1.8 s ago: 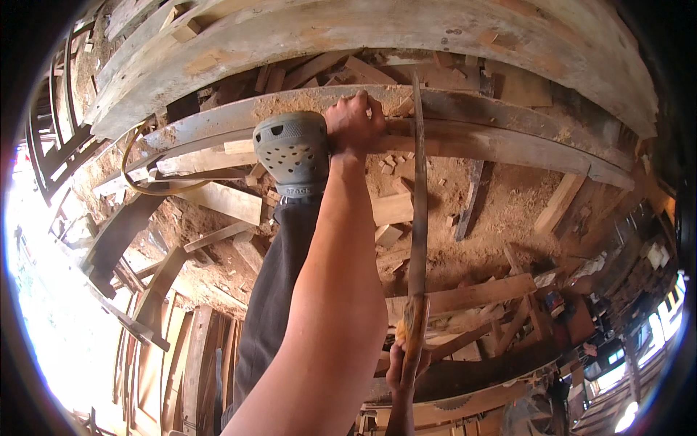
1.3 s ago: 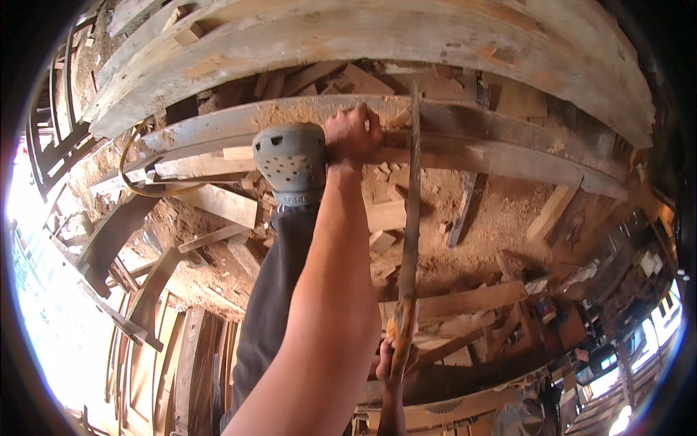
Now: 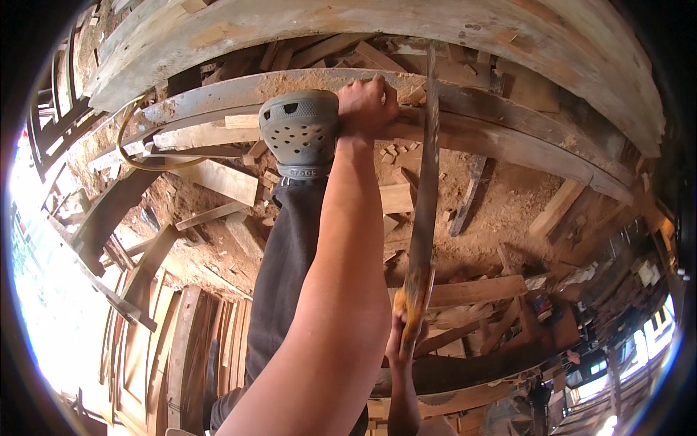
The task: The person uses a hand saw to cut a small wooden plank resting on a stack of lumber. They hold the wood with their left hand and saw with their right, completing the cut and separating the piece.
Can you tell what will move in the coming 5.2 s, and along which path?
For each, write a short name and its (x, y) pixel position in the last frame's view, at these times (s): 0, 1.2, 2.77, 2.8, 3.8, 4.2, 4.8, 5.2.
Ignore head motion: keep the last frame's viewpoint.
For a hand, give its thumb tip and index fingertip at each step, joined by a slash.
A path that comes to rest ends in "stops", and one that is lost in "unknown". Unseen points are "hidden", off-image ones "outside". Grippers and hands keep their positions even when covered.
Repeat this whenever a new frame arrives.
hand saw with orange handle: (423, 229) (424, 224) (430, 213) (431, 209) (435, 211) (437, 210) (436, 216) (443, 206)
small wooden plank: (401, 130) (400, 131) (403, 136) (403, 133) (400, 123) (404, 120) (397, 117) (402, 114)
left hand: (387, 89)/(380, 90) (387, 88)/(378, 88) (388, 94)/(378, 94) (388, 92)/(379, 92) (399, 95)/(381, 89) (398, 110)/(385, 86) (373, 100)/(379, 85) (380, 103)/(376, 88)
right hand: (391, 324)/(398, 323) (395, 319)/(408, 312) (402, 304)/(412, 298) (405, 301)/(412, 295) (418, 294)/(424, 295) (417, 285)/(424, 282) (414, 291)/(422, 288) (422, 280)/(425, 288)

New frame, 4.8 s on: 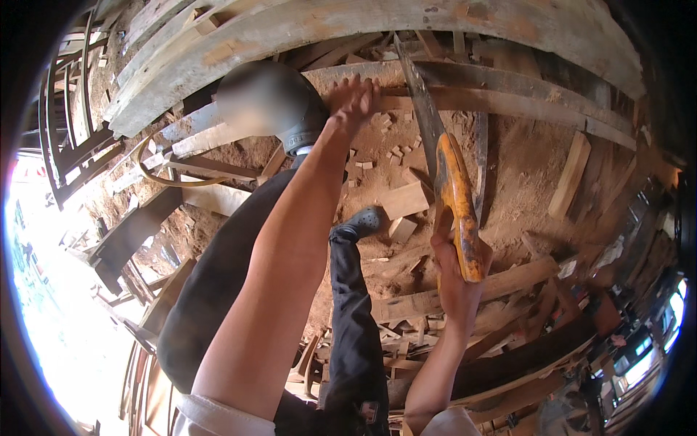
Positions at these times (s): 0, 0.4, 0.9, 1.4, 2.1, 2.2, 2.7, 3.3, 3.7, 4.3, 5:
hand saw with orange handle: (438, 158) (437, 133) (448, 166) (450, 235) (468, 226) (472, 225) (470, 255) (468, 251) (452, 204) (442, 176) (440, 197)
left hand: (366, 92)/(368, 80) (373, 95)/(367, 84) (367, 87)/(363, 85) (371, 82)/(363, 85) (375, 85)/(369, 87) stops
right hand: (435, 240)/(445, 241) (438, 211)/(443, 222) (449, 273)/(458, 274) (442, 365)/(459, 348) (433, 324)/(443, 300) (435, 321)/(445, 295) (443, 334)/(452, 306) (442, 320)/(449, 303) (442, 322)/(452, 313) (449, 291)/(456, 282) (431, 302)/(444, 284)

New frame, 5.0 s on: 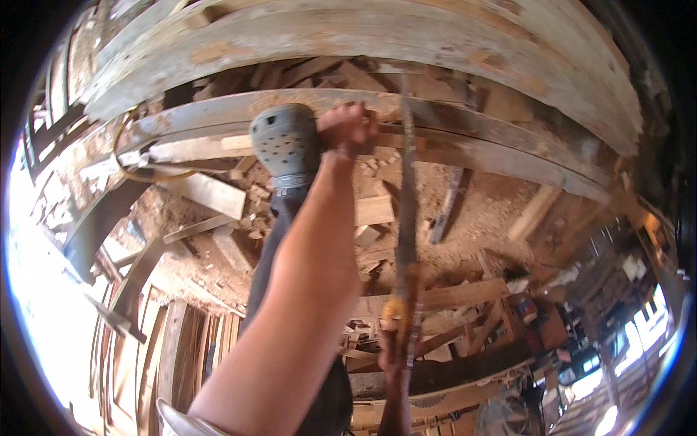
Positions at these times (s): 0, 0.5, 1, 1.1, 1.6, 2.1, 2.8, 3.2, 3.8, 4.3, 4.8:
hand saw with orange handle: (407, 240) (427, 269) (428, 279) (429, 266) (425, 273) (400, 246) (399, 245) (403, 240) (388, 232) (390, 261) (397, 267)
left hand: (370, 112)/(360, 108) (368, 112)/(358, 111) (368, 113)/(359, 113) (368, 114)/(359, 113) (369, 113)/(359, 111) (366, 109)/(358, 104) (357, 114)/(350, 111) (356, 112)/(349, 111) (363, 118)/(357, 116) stops
right hand: (386, 330)/(399, 316) (400, 356)/(418, 338) (403, 371)/(423, 349) (402, 358)/(419, 335) (406, 375)/(421, 359) (371, 338)/(388, 332) (378, 342)/(390, 331) (387, 342)/(400, 334) (358, 324)/(366, 318) (362, 364)/(373, 359) (372, 369)/(382, 365)

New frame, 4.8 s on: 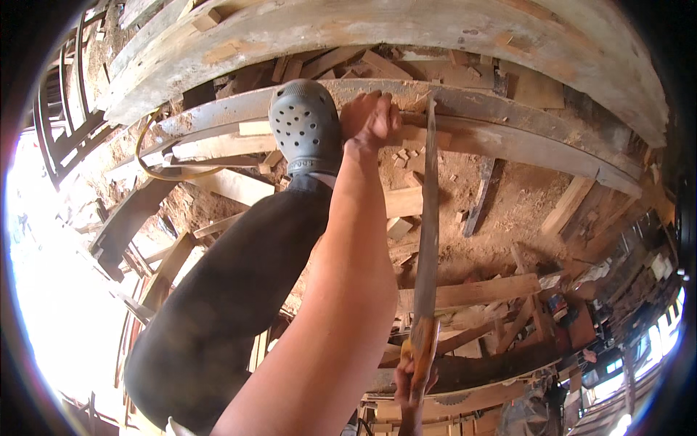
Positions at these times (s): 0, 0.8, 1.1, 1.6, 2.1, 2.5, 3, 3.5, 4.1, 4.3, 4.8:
hand saw with orange handle: (427, 262) (430, 260) (423, 261) (422, 266) (439, 278) (424, 266) (426, 257) (428, 270) (444, 277) (462, 280) (444, 264)
small wooden plank: (409, 134) (406, 122) (407, 120) (400, 107) (393, 102) (399, 113) (403, 126) (400, 130) (407, 131) stops
left hand: (392, 112)/(386, 106) (383, 99)/(381, 97) (382, 99)/(379, 100) (377, 93)/(386, 80) (361, 114)/(371, 87) (379, 122)/(378, 95) (383, 90)/(376, 83) (381, 91)/(375, 84) (386, 99)/(378, 94) stops
right hand: (397, 367)/(407, 363) (405, 372)/(426, 366) (397, 366)/(416, 362) (394, 344)/(402, 345) (418, 329)/(416, 332) (401, 329)/(406, 324) (394, 352)/(408, 350) (401, 368)/(412, 365) (424, 378)/(436, 372) (430, 381)/(441, 374) (423, 367)/(432, 358)

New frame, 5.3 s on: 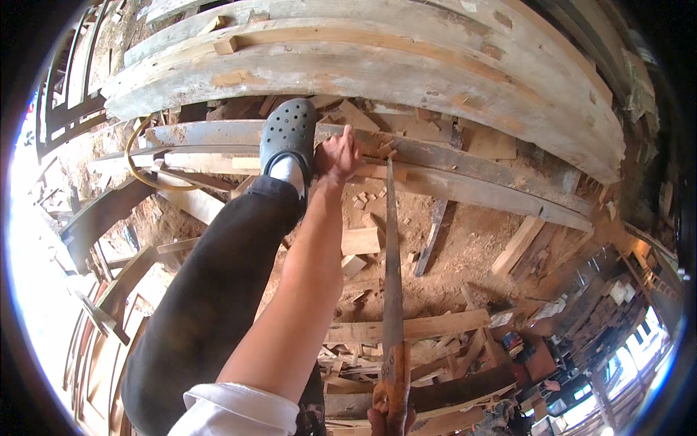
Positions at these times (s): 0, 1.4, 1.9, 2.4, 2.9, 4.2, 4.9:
hand saw with orange handle: (393, 305) (393, 291) (379, 305) (390, 330) (361, 329) (359, 340) (358, 334)
small wooden plank: (371, 170) (370, 165) (366, 157) (378, 161) (375, 161) (367, 155) (367, 156)
left hand: (353, 140)/(347, 133) (353, 140)/(351, 131) (350, 129)/(345, 130) (382, 164)/(378, 143) (401, 160)/(392, 149) (389, 157)/(382, 137) (386, 162)/(382, 147)
right hand: (376, 391)/(382, 379) (371, 380)/(382, 369) (363, 394)/(370, 394) (347, 388)/(358, 388) (320, 389)/(340, 387) (330, 384)/(337, 383) (329, 377)/(334, 377)

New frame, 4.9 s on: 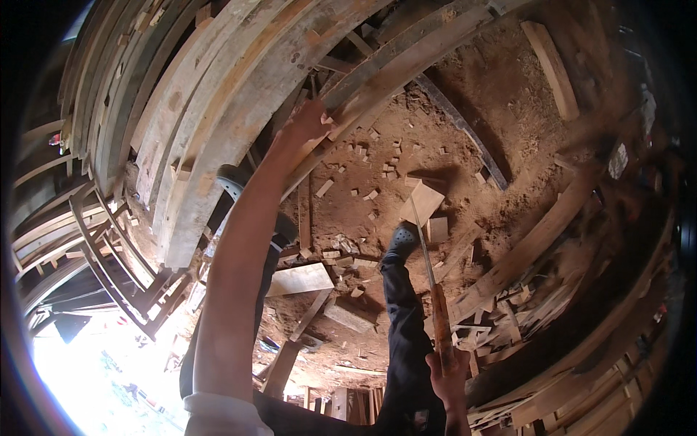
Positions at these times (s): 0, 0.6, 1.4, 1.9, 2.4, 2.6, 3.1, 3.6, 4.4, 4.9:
hand saw with orange handle: (436, 289) (428, 281) (433, 287) (399, 227) (403, 215) (410, 215) (417, 229) (412, 232) (421, 198) (439, 202)
left hand: (332, 128)/(321, 122) (334, 131)/(321, 122) (304, 110)/(301, 110) (303, 132)/(303, 139) (304, 134)/(305, 145) (305, 135)/(304, 143) (302, 136)/(300, 146) (295, 132)/(296, 146) (311, 148)/(306, 141) (313, 147)/(306, 141)
right hand: (428, 355)/(434, 352) (424, 354)/(431, 338) (429, 362)/(436, 351) (423, 317)/(430, 316) (428, 302)/(435, 302) (435, 291)/(440, 291) (433, 276)/(439, 278) (426, 274)/(434, 275) (426, 299)/(433, 299) (438, 294)/(442, 294)

